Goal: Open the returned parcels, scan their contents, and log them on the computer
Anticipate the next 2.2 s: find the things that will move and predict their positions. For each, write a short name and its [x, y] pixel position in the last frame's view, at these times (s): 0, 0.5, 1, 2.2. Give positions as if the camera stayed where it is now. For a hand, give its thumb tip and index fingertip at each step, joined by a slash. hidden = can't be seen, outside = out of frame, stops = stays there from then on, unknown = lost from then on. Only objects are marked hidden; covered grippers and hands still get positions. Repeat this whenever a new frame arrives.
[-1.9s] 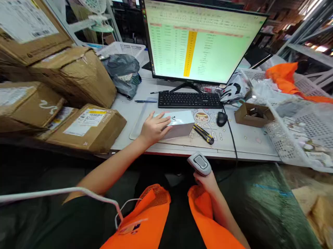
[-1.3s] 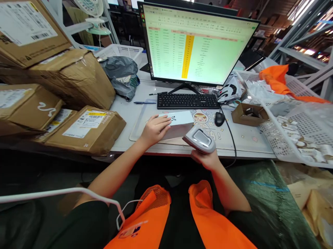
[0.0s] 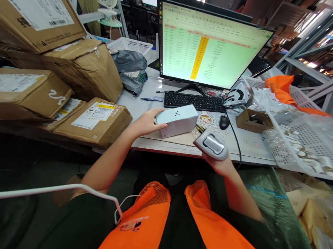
white product box: [177, 120] [150, 115] [147, 119] [143, 123]
gray barcode scanner: [212, 145] [192, 157] [249, 146] [249, 142]
left hand: [167, 125]/[165, 109] [144, 131]/[137, 124] [143, 137]/[131, 126] [143, 138]/[134, 136]
right hand: [201, 154]/[197, 143] [188, 170]/[185, 162] [244, 142]/[246, 144] [204, 109]/[205, 106]

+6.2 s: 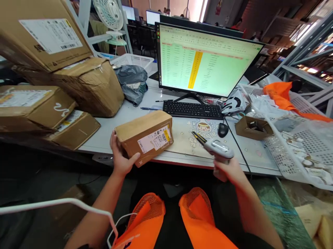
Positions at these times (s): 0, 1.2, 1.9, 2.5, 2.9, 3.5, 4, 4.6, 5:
gray barcode scanner: [220, 152] [256, 152] stops
small brown cardboard parcel: [145, 138] [145, 136] [144, 138] [145, 138] [146, 137] [119, 138] [141, 131] [148, 131] [149, 132]
yellow and black utility knife: [200, 139] [200, 139] [196, 146] [172, 161] [173, 159] [214, 148] [191, 158] [179, 151] [181, 145]
left hand: [141, 153]/[114, 134] [164, 153]/[159, 144] [155, 156]/[155, 148] [152, 156]/[154, 147] [151, 156]/[155, 147] [84, 152]/[88, 138] [103, 114]/[115, 114] [159, 146]/[156, 139] [158, 147]/[157, 141]
right hand: [212, 160]/[213, 152] [202, 118]/[205, 118] [197, 155]/[199, 147] [176, 170]/[171, 155] [174, 165]/[171, 151] [212, 151]/[214, 143] [192, 162]/[190, 150] [181, 155]/[178, 142] [183, 147]/[181, 135]

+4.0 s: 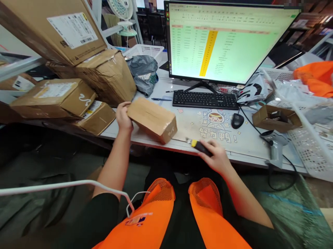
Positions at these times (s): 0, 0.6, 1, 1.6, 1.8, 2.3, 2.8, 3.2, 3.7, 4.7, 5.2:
small brown cardboard parcel: [152, 120] [158, 119] [159, 120] [171, 122] [179, 121] [178, 121] [180, 122] [178, 121] [178, 121] [178, 122] [216, 138]
yellow and black utility knife: [200, 146] [187, 137] [189, 131] [199, 134] [191, 130] [218, 119] [214, 123] [213, 131] stops
white product box: hidden hidden hidden hidden hidden hidden hidden [179, 116] [179, 116] [185, 122] [146, 105]
left hand: [118, 102]/[128, 104] [168, 133]/[165, 127] [168, 134]/[167, 128] [162, 128]/[156, 118] [170, 133]/[167, 127] [168, 133]/[166, 126] [183, 115]/[191, 101] [183, 104]/[188, 101] [177, 102]/[180, 100] [170, 130]/[184, 116] [102, 109]/[96, 91]
right hand: [201, 151]/[200, 139] [189, 143]/[187, 131] [192, 136]/[190, 124] [201, 141]/[197, 127] [191, 137]/[189, 125] [216, 123]/[217, 115] [208, 118]/[208, 115] [195, 119]/[197, 110] [199, 140]/[200, 138] [218, 125]/[205, 121] unknown

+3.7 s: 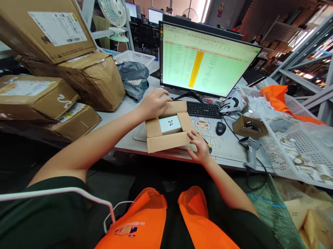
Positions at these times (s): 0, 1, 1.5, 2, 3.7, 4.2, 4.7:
small brown cardboard parcel: [169, 128] [169, 129] [204, 144] [246, 163] hidden hidden hidden
white product box: [170, 124] [175, 129] [141, 112] [126, 109] hidden hidden [174, 136]
left hand: [168, 110]/[171, 108] [161, 137]/[175, 123] [97, 114]/[90, 95] [134, 126]/[144, 121] unknown
right hand: [189, 147]/[189, 145] [205, 133]/[194, 129] unknown

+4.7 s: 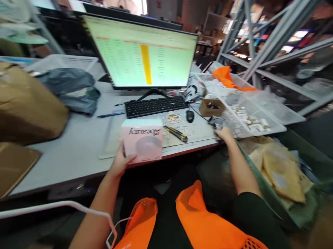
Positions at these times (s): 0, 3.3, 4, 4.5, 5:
gray barcode scanner: [216, 124] hidden [193, 133] [196, 135] [203, 118]
taped brown cardboard parcel: hidden hidden outside [35, 147] [55, 130]
right hand: [211, 128]/[215, 128] [195, 128]/[198, 115] [190, 142]/[194, 138] [192, 140]/[195, 135] [201, 117]/[206, 114]

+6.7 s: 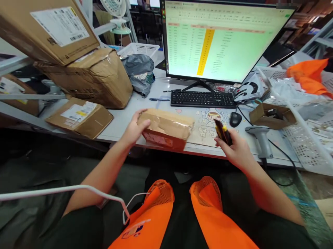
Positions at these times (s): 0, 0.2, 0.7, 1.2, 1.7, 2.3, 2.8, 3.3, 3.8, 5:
yellow and black utility knife: [223, 133] [200, 138] [192, 142] [197, 141] [244, 135] [210, 136] [215, 132] [242, 122] [228, 121] hidden
taped brown cardboard parcel: [166, 129] [185, 139] [188, 138] [189, 137] [195, 136] [200, 135] [198, 133] [200, 134] [195, 134] [201, 135]
left hand: [151, 119]/[147, 109] [168, 135]/[168, 125] [173, 139]/[173, 130] [176, 141]/[172, 134] [179, 140]/[177, 133] [192, 133]/[194, 120] [191, 132]/[193, 121] [190, 131]/[191, 117] [195, 126]/[204, 110] [202, 118]/[199, 115]
right hand: [216, 139]/[215, 132] [201, 146]/[196, 132] [195, 146]/[191, 135] [199, 149]/[200, 135] [239, 137]/[237, 125] [213, 140]/[210, 130] [220, 135]/[217, 125] [243, 125]/[242, 121] [222, 119]/[221, 113] [217, 141]/[223, 141]

